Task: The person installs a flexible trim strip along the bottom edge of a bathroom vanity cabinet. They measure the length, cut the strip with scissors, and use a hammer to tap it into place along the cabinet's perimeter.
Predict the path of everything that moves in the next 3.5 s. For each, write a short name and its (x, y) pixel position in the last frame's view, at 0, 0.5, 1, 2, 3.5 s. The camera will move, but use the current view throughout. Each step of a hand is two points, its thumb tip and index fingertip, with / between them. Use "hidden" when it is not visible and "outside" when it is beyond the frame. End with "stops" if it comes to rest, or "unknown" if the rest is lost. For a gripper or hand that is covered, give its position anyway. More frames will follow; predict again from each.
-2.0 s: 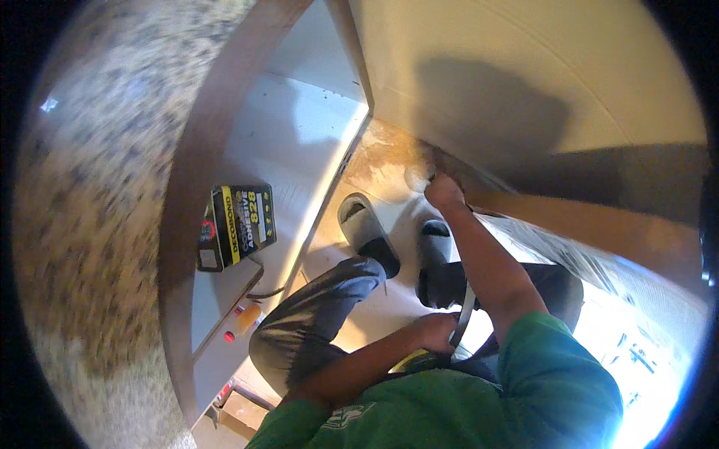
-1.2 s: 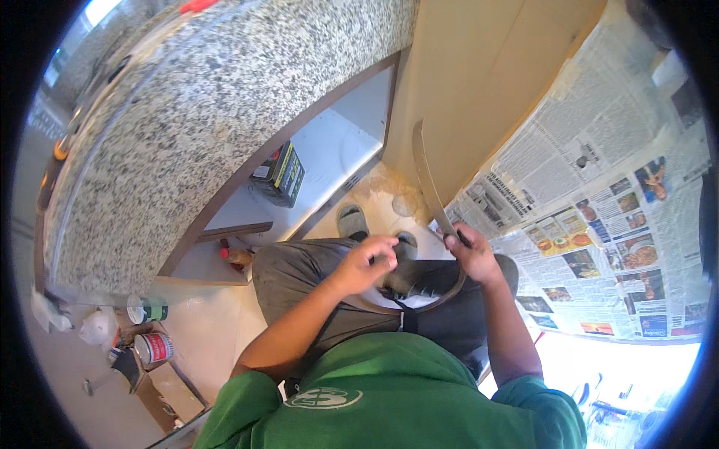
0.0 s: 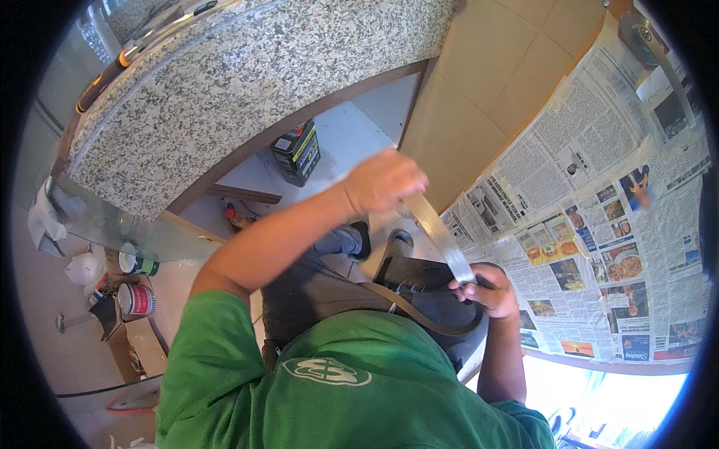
flexible brown trim strip: (458, 267) (459, 264) (474, 284) (467, 230) (371, 238)
dark grey sandpaper piece: (483, 281) (489, 282) (486, 293) (531, 167) (394, 200)
left hand: (404, 194)/(420, 186) (375, 186)/(395, 169) (275, 223)/(269, 214) (405, 274)/(402, 269) (389, 219)/(389, 227)
right hand: (465, 290)/(452, 285) (470, 290)/(461, 289) (473, 295)/(470, 295) (515, 147)/(494, 142) outside

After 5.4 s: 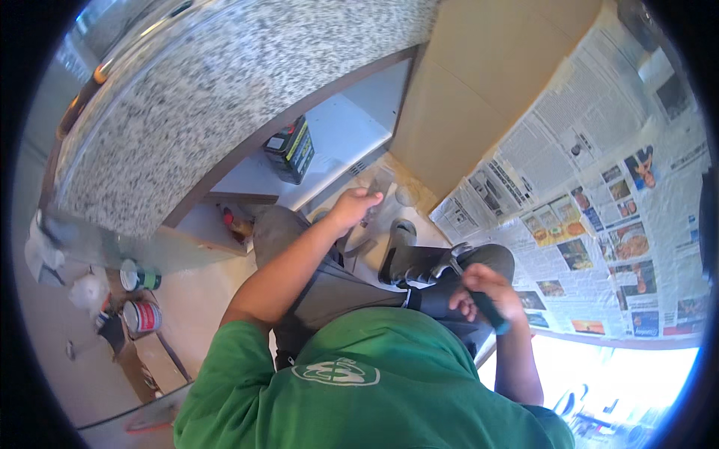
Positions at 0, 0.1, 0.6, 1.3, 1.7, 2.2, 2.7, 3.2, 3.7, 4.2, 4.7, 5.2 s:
flexible brown trim strip: (355, 249) (356, 247) (357, 236) (388, 227) stops
dark grey sandpaper piece: (379, 186) (379, 184) (369, 209) (374, 249) (377, 247) stops
claw hammer with teal handle: (470, 284) (462, 282) (423, 203) (391, 157) (390, 161) (388, 156) (384, 151) (388, 143) (406, 177) (401, 170) (392, 157) (391, 161)
left hand: (381, 197)/(382, 206) (377, 191)/(378, 200) (361, 217)/(350, 222) (364, 255)/(352, 255) stops
right hand: (497, 278)/(474, 278) (460, 279)/(449, 273) (419, 210)/(420, 215) (387, 156)/(386, 154) (386, 159)/(386, 158) (385, 154)/(383, 152) (381, 148)/(378, 147) (381, 143)/(379, 141) (405, 176)/(402, 178) (403, 162)/(400, 163) (394, 155)/(391, 154) (393, 157)/(392, 156)

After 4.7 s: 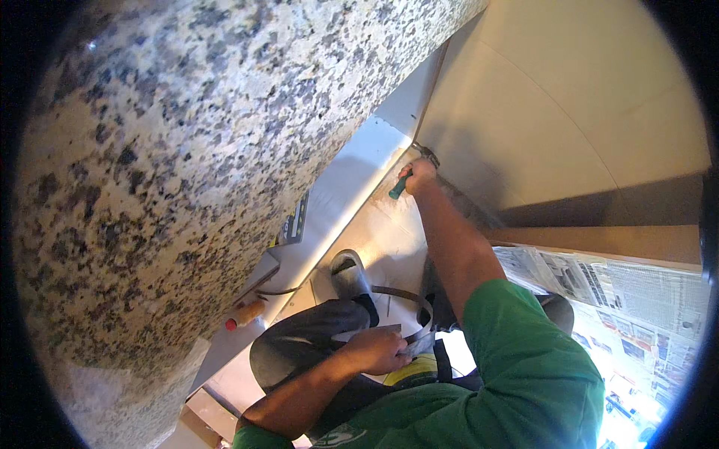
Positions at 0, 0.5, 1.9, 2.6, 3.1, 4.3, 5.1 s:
claw hammer with teal handle: (413, 168) (414, 176) (413, 153) (411, 154) (419, 149) (424, 125) (437, 103)
right hand: (415, 164)/(412, 164) (416, 169)/(414, 168) (409, 151)/(408, 150) (411, 148)/(410, 145) (414, 142)/(413, 139) (425, 116)/(426, 115) (436, 85)/(431, 87)

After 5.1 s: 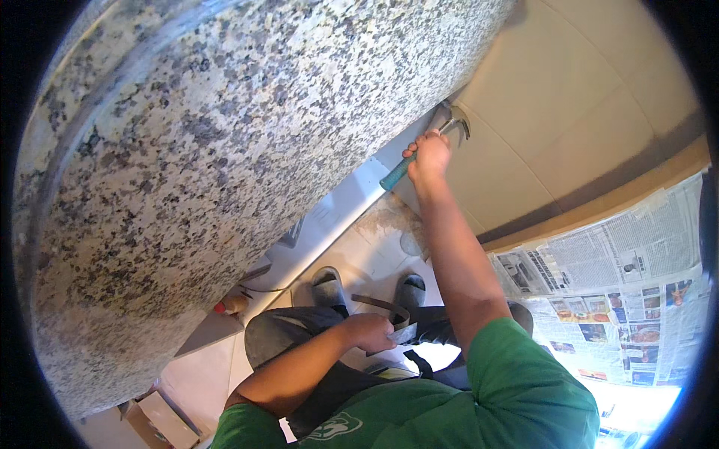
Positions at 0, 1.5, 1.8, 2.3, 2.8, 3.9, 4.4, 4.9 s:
flexible brown trim strip: (399, 311) (392, 324) (411, 332) (386, 330) (326, 338) (495, 309) (556, 362) (494, 382)
dark grey sandpaper piece: (403, 335) (451, 351) (457, 351) (457, 358) (442, 383) (532, 365) (565, 376) (511, 386)
claw hammer with teal handle: (427, 147) hidden hidden outside hidden hidden hidden hidden
left hand: (392, 348)/(381, 341) (438, 368)/(424, 357) (441, 369)/(429, 355) (440, 376)/(428, 362) (431, 408)/(416, 396) (465, 396)/(491, 397) (408, 370)/(400, 368) (511, 363)/(507, 333)

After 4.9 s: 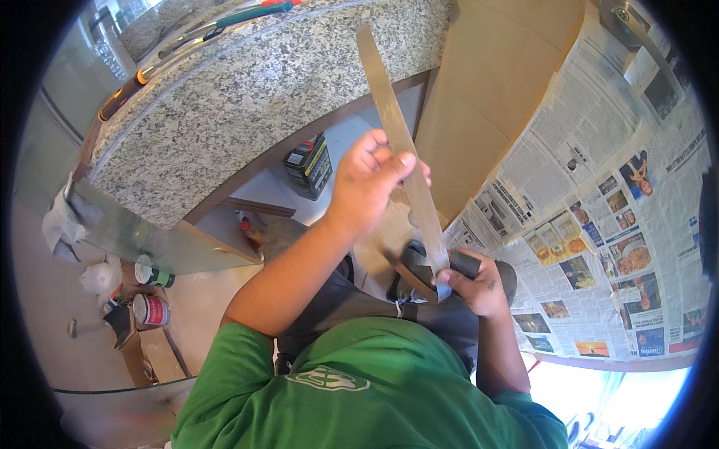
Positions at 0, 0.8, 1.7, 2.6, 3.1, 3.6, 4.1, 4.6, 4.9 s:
flexible brown trim strip: (426, 219) (388, 213) (379, 206) (388, 231) (481, 237) (481, 295) (420, 309) (379, 289) (361, 306)
dark grey sandpaper piece: (463, 265) (460, 292) (464, 288) (468, 288) (504, 262) (523, 278) (490, 297) (472, 292) (478, 282)
left hand: (410, 157)/(407, 142) (324, 99)/(296, 64) (288, 75)/(266, 46) (237, 70)/(258, 84) (341, 190)/(343, 203) (390, 205)/(395, 213) (339, 119)/(363, 139) (319, 104)/(350, 125) (290, 98)/(332, 116)
right hand: (439, 274)/(438, 270) (443, 306)/(442, 301) (449, 304)/(448, 298) (452, 303)/(454, 296) (488, 275)/(477, 273) (507, 281)/(500, 268) (476, 297)/(468, 295) (460, 294)/(459, 298) (470, 287)/(464, 290)

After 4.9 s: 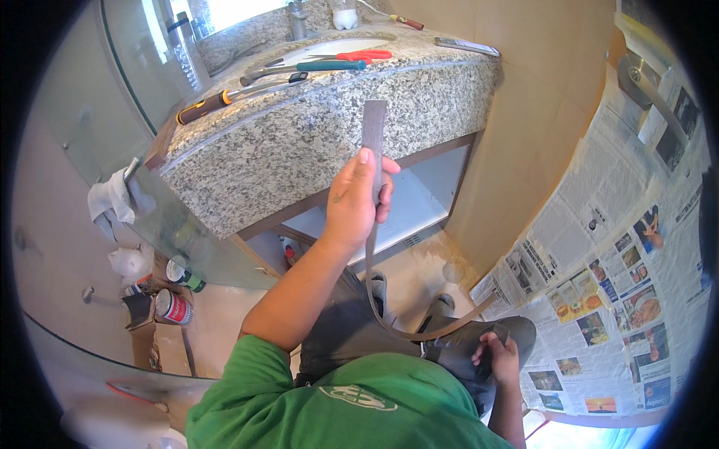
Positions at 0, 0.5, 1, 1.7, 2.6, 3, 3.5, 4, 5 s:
flexible brown trim strip: (393, 331) (323, 311) (299, 285) (308, 276) (303, 279) (304, 274) (301, 266) (309, 249) (334, 251)
dark grey sandpaper piece: (499, 333) (453, 332) (480, 290) (173, 122) (168, 136) stops
red-handled scissors: (353, 55) (353, 55) (353, 55) (353, 55) (353, 55) (353, 55) (353, 55) (360, 56) (366, 28)
left hand: (361, 150)/(392, 170) (279, 214)/(290, 214) (288, 255)/(291, 239) (316, 282)/(325, 267) (311, 286)/(318, 271) (305, 269)/(320, 268) (305, 257)/(319, 253) (311, 240)/(329, 235) (337, 244)/(352, 240)
right hand: (491, 336)/(485, 339) (456, 331)/(453, 326) (466, 287)/(468, 278) (169, 122)/(195, 112) (149, 140)/(173, 117) (211, 34)/(236, 21) (370, 50)/(372, 48) (380, 58)/(385, 54) (377, 34)/(363, 22)

